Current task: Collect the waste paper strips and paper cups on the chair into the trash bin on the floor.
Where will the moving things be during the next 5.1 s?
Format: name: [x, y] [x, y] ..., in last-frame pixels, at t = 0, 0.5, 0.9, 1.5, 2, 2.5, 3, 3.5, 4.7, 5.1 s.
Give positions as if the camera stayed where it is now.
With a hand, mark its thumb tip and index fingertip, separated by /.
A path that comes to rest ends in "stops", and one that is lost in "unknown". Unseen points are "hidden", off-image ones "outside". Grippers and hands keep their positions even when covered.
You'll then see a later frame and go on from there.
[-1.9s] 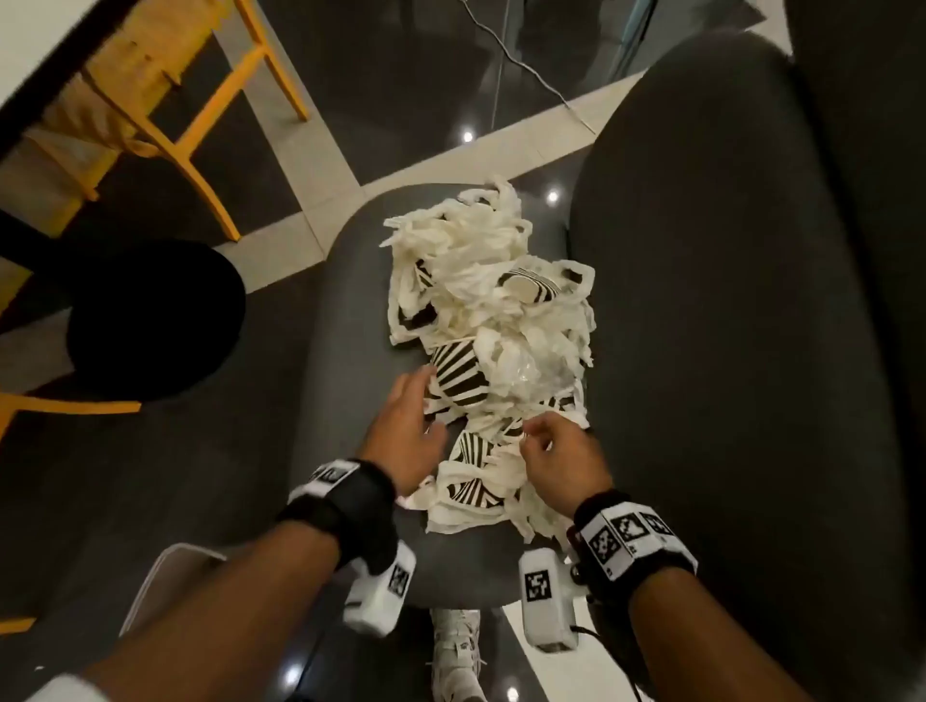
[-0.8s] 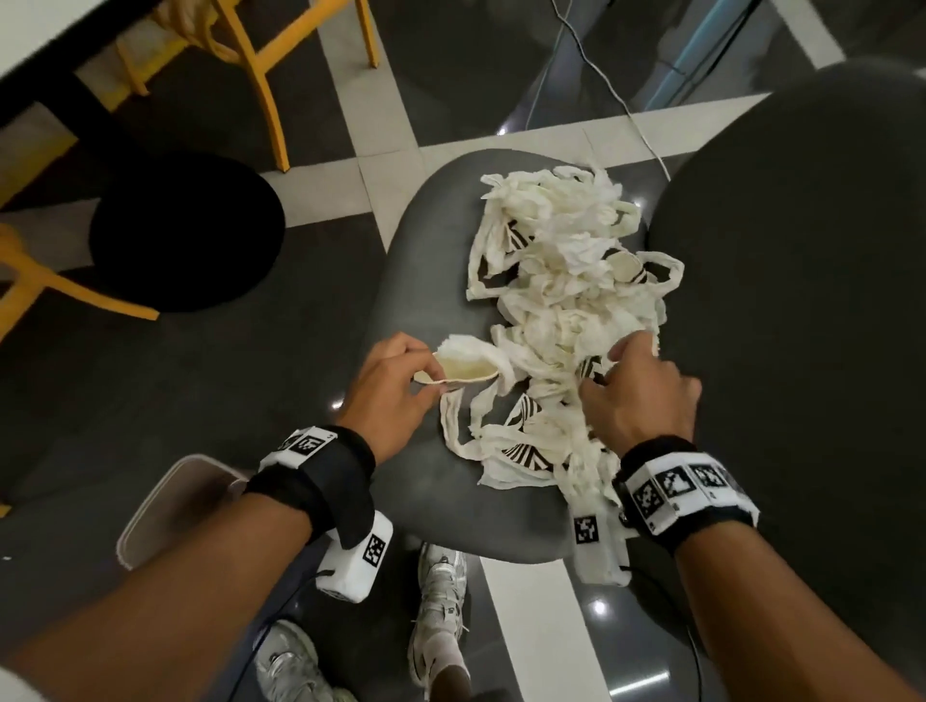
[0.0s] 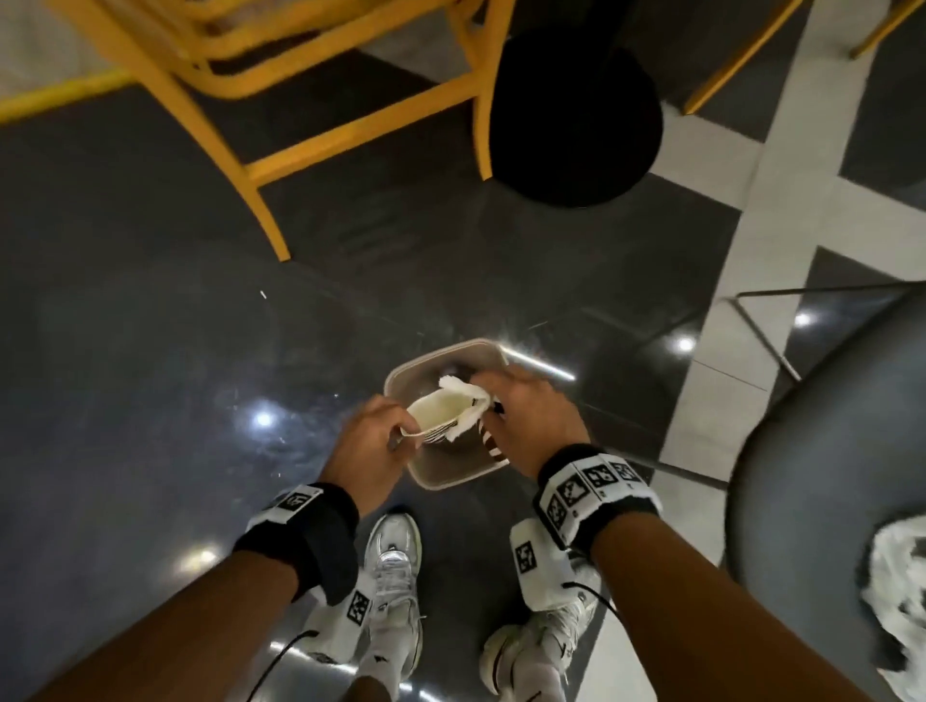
striped paper cup: [492, 439] [495, 413] hidden hidden hidden hidden hidden hidden hidden hidden
striped cup wrapped in paper strips: hidden hidden hidden [869, 617] [835, 618] [784, 474] [496, 420] [457, 403] stops
left hand: [415, 443]/[420, 437] [435, 415]/[453, 393] [769, 461]/[794, 438] [876, 572]/[886, 577] outside [874, 520]/[913, 504] [483, 433]/[487, 422] [431, 436]/[440, 389] outside outside/[890, 511]
right hand: [480, 405]/[465, 387] [526, 413]/[510, 403] [905, 502]/[848, 475] outside outside outside [542, 449]/[550, 440] [475, 422]/[475, 433] outside outside

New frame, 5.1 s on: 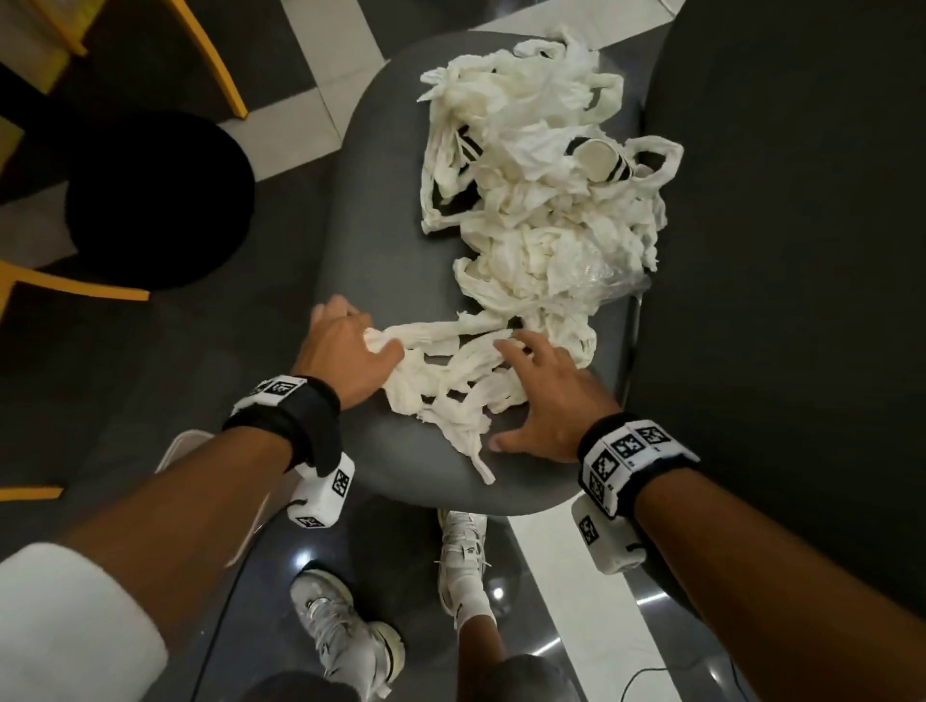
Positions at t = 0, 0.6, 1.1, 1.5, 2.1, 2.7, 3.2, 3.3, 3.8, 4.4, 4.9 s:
beige trash bin: [195, 460] [195, 460] [195, 460] [195, 460] [195, 460] [195, 488] [175, 475] [176, 476] [195, 490] [213, 508] [200, 507]
bunch of white paper strips: [449, 379] [389, 402] [135, 505] [147, 536] [168, 509] [206, 483] [192, 472] [194, 473] [209, 474] [224, 492] [223, 500]
left hand: [393, 344]/[371, 350] [393, 415]/[392, 382] [136, 501]/[140, 470] [130, 546]/[110, 535] [139, 544]/[130, 529] [149, 526]/[144, 525] [136, 508]/[126, 506] [138, 509]/[129, 501] [169, 528]/[170, 518] [195, 524]/[193, 510] [190, 537]/[191, 518]
right hand: [490, 446]/[495, 346] [399, 398]/[402, 389] [125, 492]/[127, 487] [166, 517]/[174, 504] [205, 497]/[209, 498] [292, 409]/[286, 406] [307, 449]/[302, 441] [293, 423]/[299, 412] [233, 442]/[244, 438] [226, 437]/[232, 433] [236, 508]/[236, 481]

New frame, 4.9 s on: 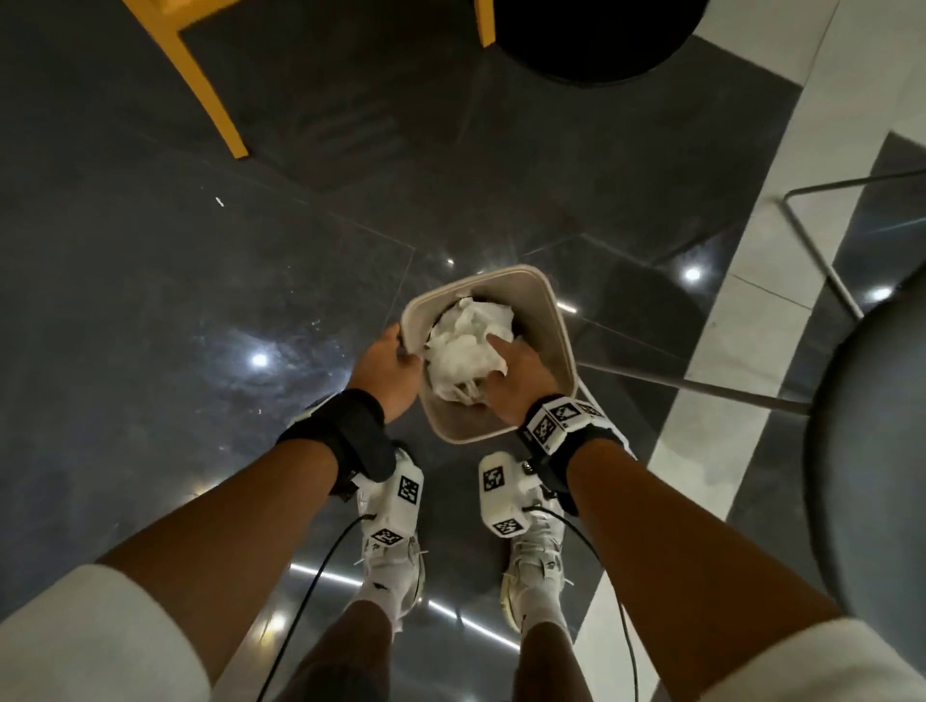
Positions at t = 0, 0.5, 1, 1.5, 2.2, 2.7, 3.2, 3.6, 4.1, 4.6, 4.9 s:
beige trash bin: [486, 352] [488, 297] stops
striped cup with paper and plastic wrap: hidden hidden outside outside outside outside outside outside outside [700, 298] [603, 331]
left hand: [415, 357]/[419, 335] outside outside outside outside outside outside outside outside [707, 200]/[705, 172] [642, 252]/[635, 262]
right hand: [482, 373]/[486, 338] outside outside outside outside outside outside outside outside [762, 415]/[746, 369] [650, 245]/[555, 278]

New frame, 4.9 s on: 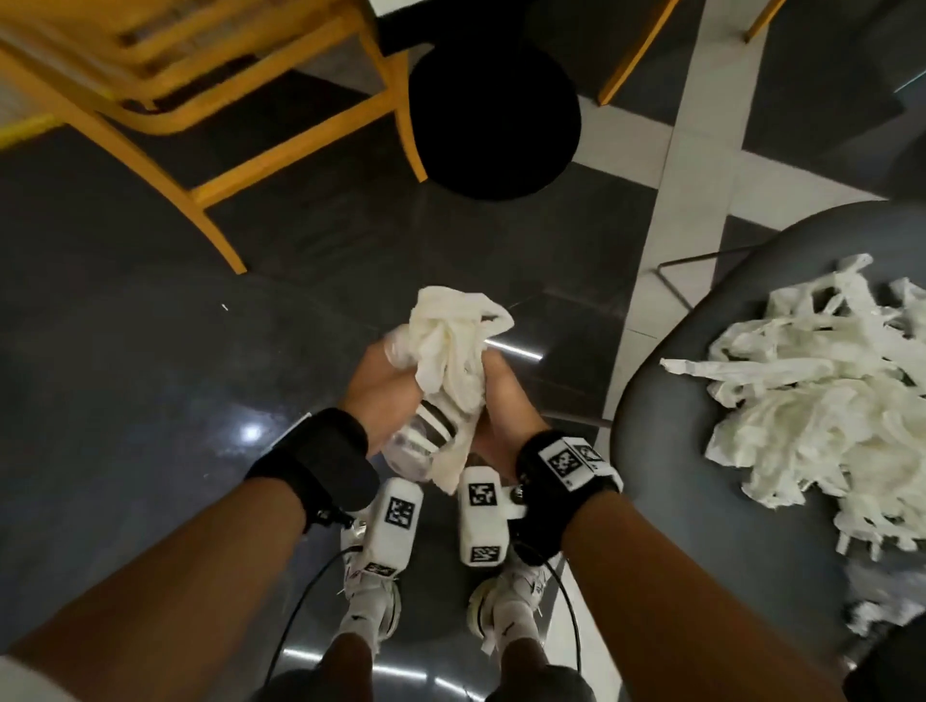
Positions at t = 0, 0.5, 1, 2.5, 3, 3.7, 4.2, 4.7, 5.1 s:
beige trash bin: [423, 366] [423, 366] [423, 366] [410, 375] [376, 368] [366, 366] [415, 414] [424, 416] [424, 416]
striped cup with paper and plastic wrap: [437, 391] [432, 391] [428, 402] [402, 392] [378, 381] [369, 378] [408, 417] [455, 422] hidden
small white paper scrap: hidden hidden hidden [410, 449] [410, 449] [387, 448] [421, 435] hidden hidden
left hand: [452, 352]/[456, 355] [425, 411]/[423, 372] [424, 433]/[424, 393] [355, 404]/[355, 393] [340, 415]/[331, 410] [342, 414]/[327, 382] [372, 448]/[371, 420] [438, 351]/[437, 328] [817, 406]/[820, 332]
right hand: [467, 345]/[426, 363] [454, 391]/[443, 390] [429, 416]/[432, 411] [415, 408]/[405, 389] [423, 469]/[419, 471] [399, 456]/[393, 449] [419, 447]/[424, 422] [530, 409]/[516, 400] [904, 435]/[886, 420]

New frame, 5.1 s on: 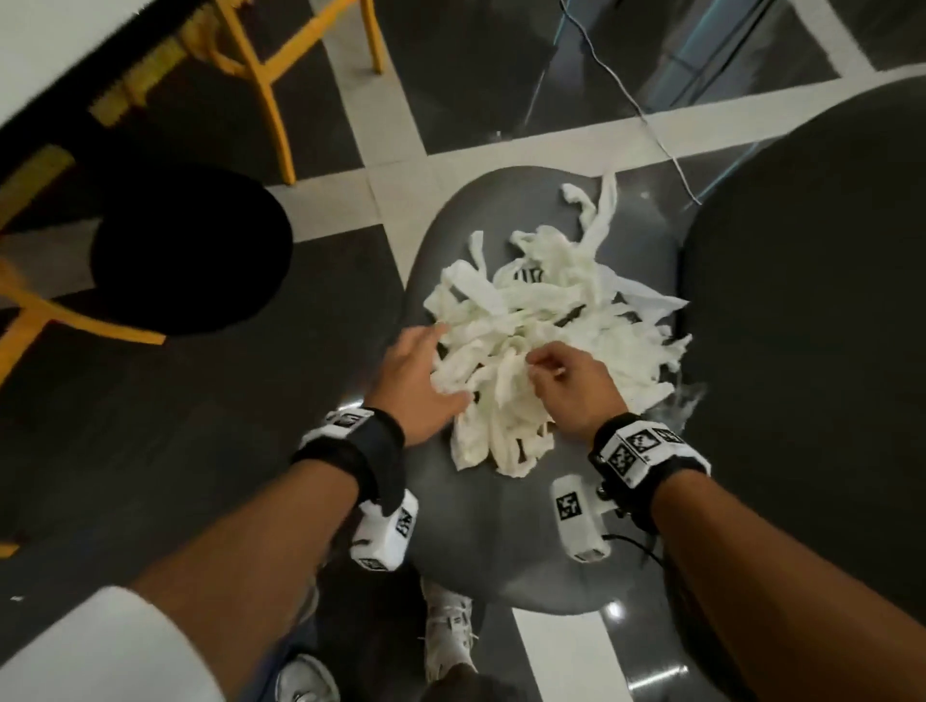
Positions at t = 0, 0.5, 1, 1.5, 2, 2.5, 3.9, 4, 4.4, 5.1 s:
beige trash bin: [235, 590] [235, 590] [235, 590] [235, 590] [235, 590] [235, 590] [235, 590] [235, 590] [242, 580] [178, 503]
large wad of white paper strips: [495, 379] [517, 346] [504, 322] [371, 383] [306, 490] [191, 580] [232, 582] [247, 581] [267, 570] [202, 495]
left hand: [465, 397]/[444, 332] [489, 305]/[512, 301] [547, 348]/[528, 303] [343, 396]/[371, 396] [272, 501]/[279, 464] [171, 567]/[140, 564] [163, 644]/[139, 623] [166, 648]/[146, 626] [191, 638]/[185, 640] [157, 550]/[149, 552]
right hand: [538, 374]/[525, 369] [557, 339]/[553, 273] [531, 317]/[510, 295] [399, 451]/[414, 360] [254, 442]/[212, 433] [141, 559]/[152, 531] [208, 585]/[223, 548] [223, 588]/[236, 552] [251, 592]/[256, 584] [285, 422]/[290, 416]

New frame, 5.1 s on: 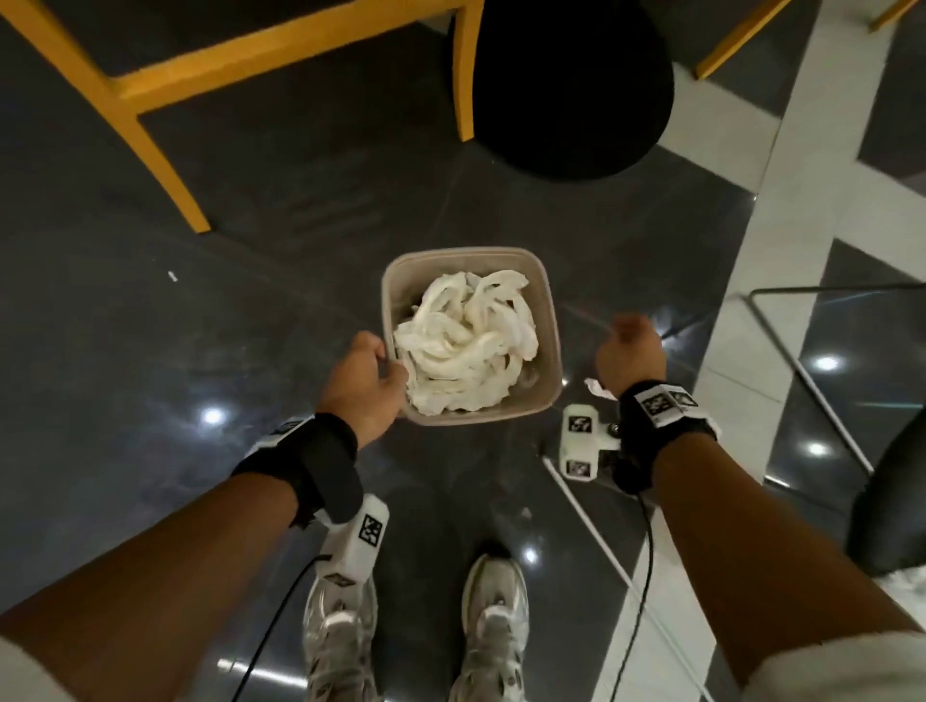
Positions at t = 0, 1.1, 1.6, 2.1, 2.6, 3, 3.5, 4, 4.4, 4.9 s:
beige trash bin: [472, 336] [484, 377] [471, 438] [410, 363] stops
large wad of white paper strips: [466, 340] [483, 377] [474, 439] hidden hidden hidden hidden hidden hidden hidden
curled white paper scrap: [599, 388] [544, 294] hidden hidden hidden hidden hidden hidden hidden hidden
striped cup with long paper strips: outside outside outside outside outside outside outside outside outside [491, 405]
left hand: [402, 366]/[389, 360] [433, 407]/[427, 366] [398, 454]/[382, 419] outside outside outside outside outside outside [516, 419]/[507, 425]
right hand: [606, 336]/[604, 333] [551, 326]/[541, 332] [458, 477]/[476, 413] outside outside outside outside outside outside [479, 466]/[495, 433]

